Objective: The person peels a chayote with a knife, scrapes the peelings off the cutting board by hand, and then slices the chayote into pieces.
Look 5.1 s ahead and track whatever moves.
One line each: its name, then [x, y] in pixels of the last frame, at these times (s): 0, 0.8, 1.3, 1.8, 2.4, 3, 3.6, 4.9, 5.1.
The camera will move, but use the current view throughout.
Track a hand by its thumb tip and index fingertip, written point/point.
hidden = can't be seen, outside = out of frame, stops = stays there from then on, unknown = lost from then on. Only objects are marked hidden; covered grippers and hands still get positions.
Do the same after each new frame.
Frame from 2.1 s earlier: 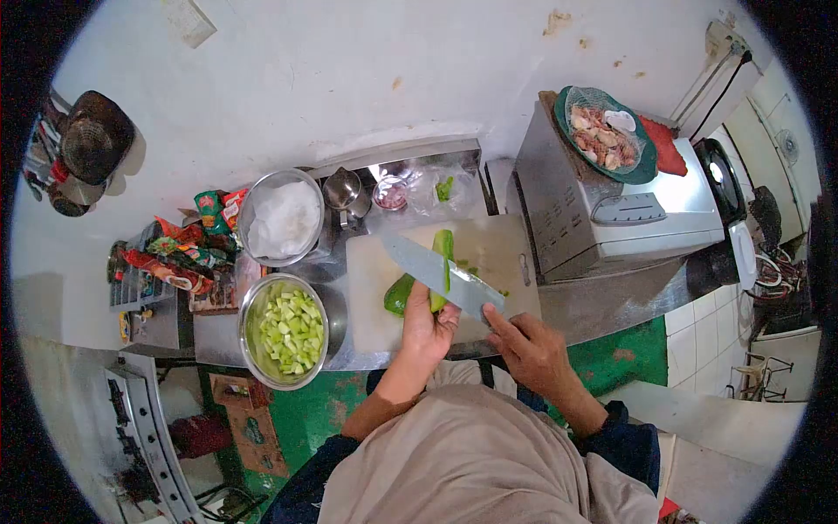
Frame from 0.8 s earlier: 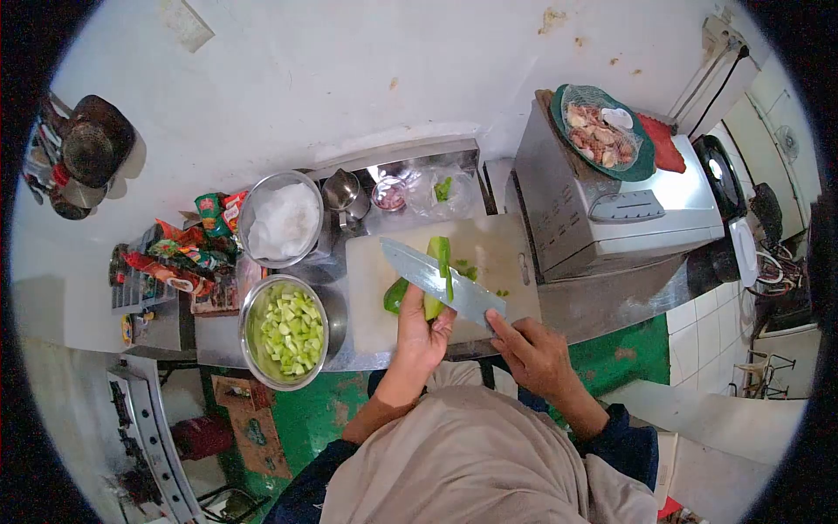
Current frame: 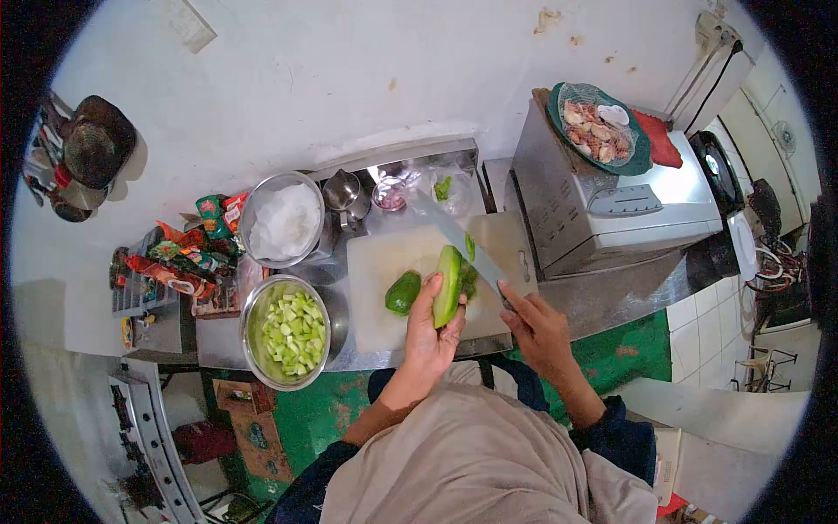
large kitchen knife: [471, 253] [461, 283] [464, 283] [464, 271] [449, 253] [443, 282] [449, 281] [460, 262] [466, 265]
left hand: [433, 277]/[446, 283] [422, 279]/[441, 282] [426, 279]/[445, 285] [436, 275]/[445, 276] [425, 268]/[443, 283] [416, 274]/[435, 283] [415, 274]/[439, 282] [437, 284]/[441, 287] [436, 287]/[441, 288]
right hand: [504, 316]/[504, 283] [503, 341]/[497, 310] [508, 341]/[503, 309] [499, 325]/[495, 293] [484, 315]/[480, 282] [489, 342]/[483, 308] [496, 340]/[488, 307] [486, 315]/[482, 285] [490, 311]/[487, 285]

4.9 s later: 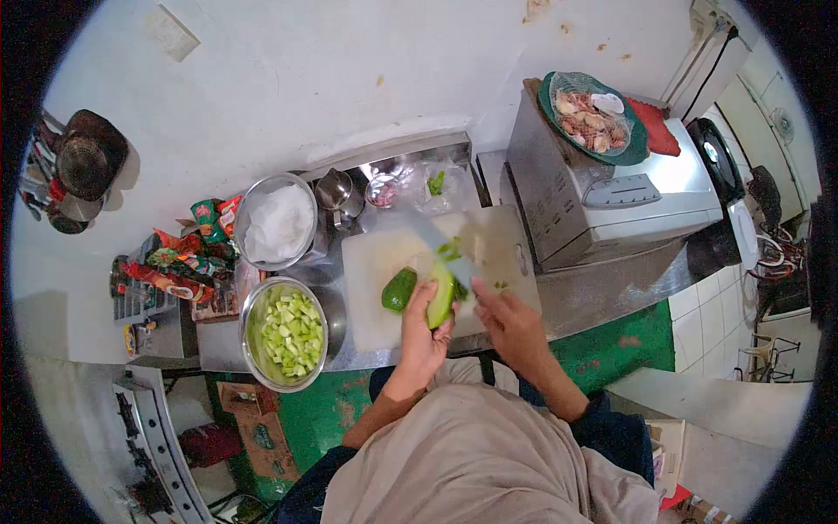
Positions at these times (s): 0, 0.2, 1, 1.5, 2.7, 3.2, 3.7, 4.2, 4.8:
large kitchen knife: [452, 259] [460, 262] [489, 284] [522, 291] [468, 230] [437, 275] [434, 306] [431, 312] [421, 306]
light green peeled chayote: [440, 295] [439, 290] [473, 306] [461, 304] [454, 265] [417, 259] [406, 255] [406, 261] [409, 262]
left hand: [429, 282]/[435, 286] [429, 285]/[434, 286] [472, 313]/[485, 271] [462, 304]/[458, 260] [434, 246]/[459, 234] [382, 231]/[430, 232] [368, 227]/[411, 235] [363, 239]/[409, 240] [373, 242]/[412, 246]
right hand: [480, 313]/[476, 283] [485, 308]/[482, 281] [515, 322]/[517, 296] [557, 334]/[560, 308] [466, 297]/[498, 242] [487, 343]/[477, 309] [496, 355]/[472, 328] [496, 362]/[470, 331] [479, 353]/[460, 328]

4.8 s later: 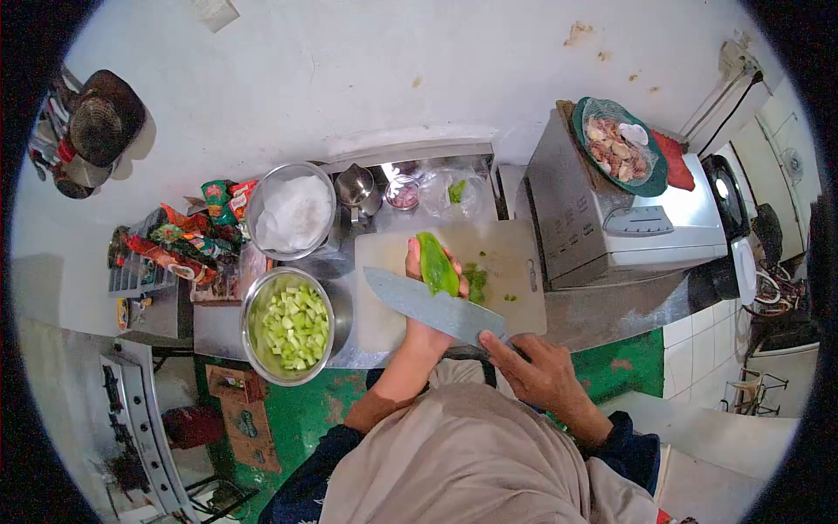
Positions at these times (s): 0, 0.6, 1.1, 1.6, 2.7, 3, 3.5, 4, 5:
large kitchen knife: [446, 313] [440, 307] [458, 285] [461, 325] [451, 317] [448, 308] [438, 300] [472, 259] [459, 315]
light green peeled chayote: [437, 269] [436, 271] [442, 288] [433, 270] [445, 281] [449, 287] [442, 286] [456, 303] [447, 295]
left hand: [403, 244]/[442, 253] [406, 250]/[444, 254] [418, 261]/[445, 260] [408, 251]/[444, 256] [421, 260]/[456, 276] [428, 260]/[459, 278] [415, 257]/[455, 269] [436, 265]/[476, 288] [423, 265]/[465, 287]
right hand: [497, 363]/[485, 338] [487, 363]/[478, 331] [500, 349]/[495, 316] [511, 377]/[501, 348] [496, 369]/[490, 340] [496, 361]/[487, 333] [487, 354]/[478, 326] [506, 326]/[505, 293] [507, 367]/[497, 340]

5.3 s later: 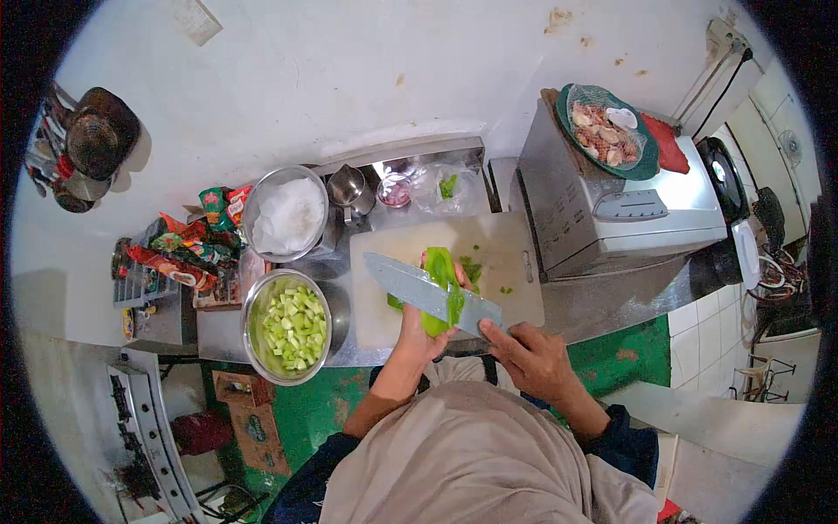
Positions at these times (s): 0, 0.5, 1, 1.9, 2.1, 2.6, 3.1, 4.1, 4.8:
large kitchen knife: [444, 299] [445, 282] [440, 278] [447, 279] [454, 300] [453, 309] [451, 304] [456, 270] [455, 296]
light green peeled chayote: [439, 288] [446, 299] [438, 299] [427, 287] [418, 273] [417, 268] [429, 275] [432, 292] [417, 283]
left hand: [415, 263]/[459, 276] [430, 272]/[459, 275] [425, 276]/[455, 276] [403, 255]/[445, 267] [391, 247]/[442, 242] [390, 242]/[429, 237] [400, 250]/[444, 246] [411, 265]/[444, 253] [395, 254]/[427, 232]
right hand: [493, 352]/[483, 323] [495, 339]/[484, 311] [485, 335]/[476, 306] [489, 337]/[483, 308] [493, 354]/[485, 326] [496, 361]/[486, 334] [491, 356]/[483, 328] [493, 326]/[486, 297] [497, 351]/[487, 321]

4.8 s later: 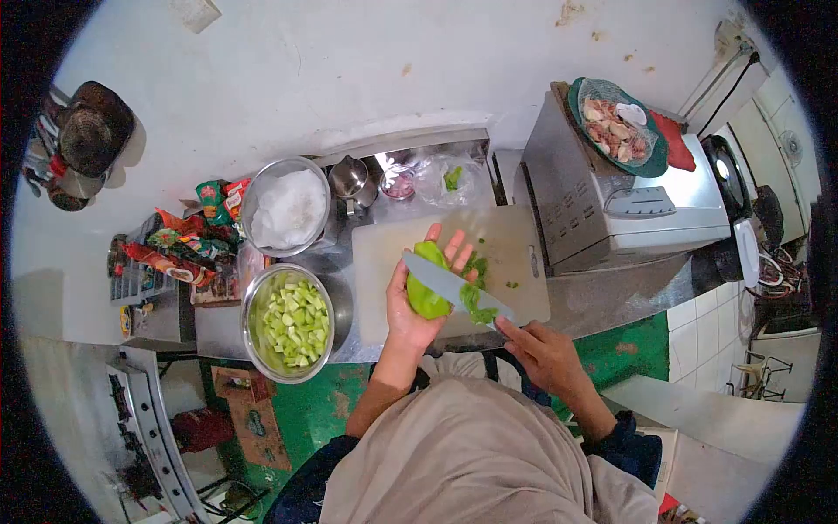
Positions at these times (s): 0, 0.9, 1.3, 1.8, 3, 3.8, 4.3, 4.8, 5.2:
large kitchen knife: [466, 293] [469, 310] [482, 282] [482, 307] [479, 265] [497, 262] [513, 282] [539, 291] [504, 286]
light green peeled chayote: [428, 280] [448, 293] [456, 298] [447, 278] [461, 286] [484, 301] [467, 291] [470, 279] [447, 287]
right hand: [509, 349]/[499, 319] [512, 361]/[503, 336] [514, 342]/[510, 313] [525, 356]/[517, 328] [510, 324]/[505, 295] [518, 311]/[524, 285] [532, 327]/[538, 304] [567, 342]/[573, 316] [526, 334]/[523, 318]

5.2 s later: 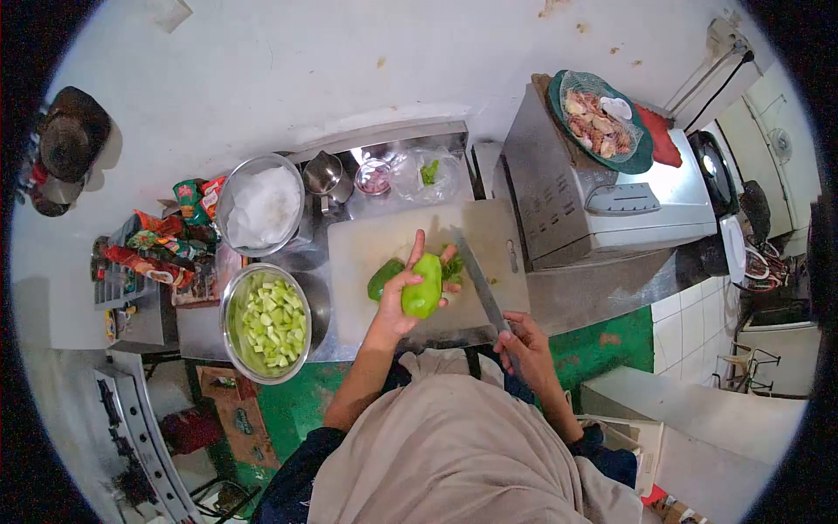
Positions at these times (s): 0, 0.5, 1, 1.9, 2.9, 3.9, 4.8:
large kitchen knife: [481, 286] [463, 286] [471, 275] [503, 261] stops
light green peeled chayote: [422, 287] [411, 296] [415, 305] [367, 264] [350, 272] [350, 283] [350, 283]
pile of green chayote peelings: [452, 269] [452, 269] [452, 269] [452, 269] [452, 269] [443, 281] [445, 287]
left hand: [419, 279]/[423, 231] [409, 292]/[410, 240] [423, 315]/[406, 237] [360, 251]/[358, 230] [355, 265]/[344, 254] [426, 308]/[425, 293] [425, 308]/[423, 291]
right hand: [503, 334]/[501, 317] [494, 333]/[489, 315] [505, 318]/[501, 301] [510, 310]/[519, 285] [477, 279]/[477, 270] [449, 263]/[441, 258] [456, 277]/[450, 259]

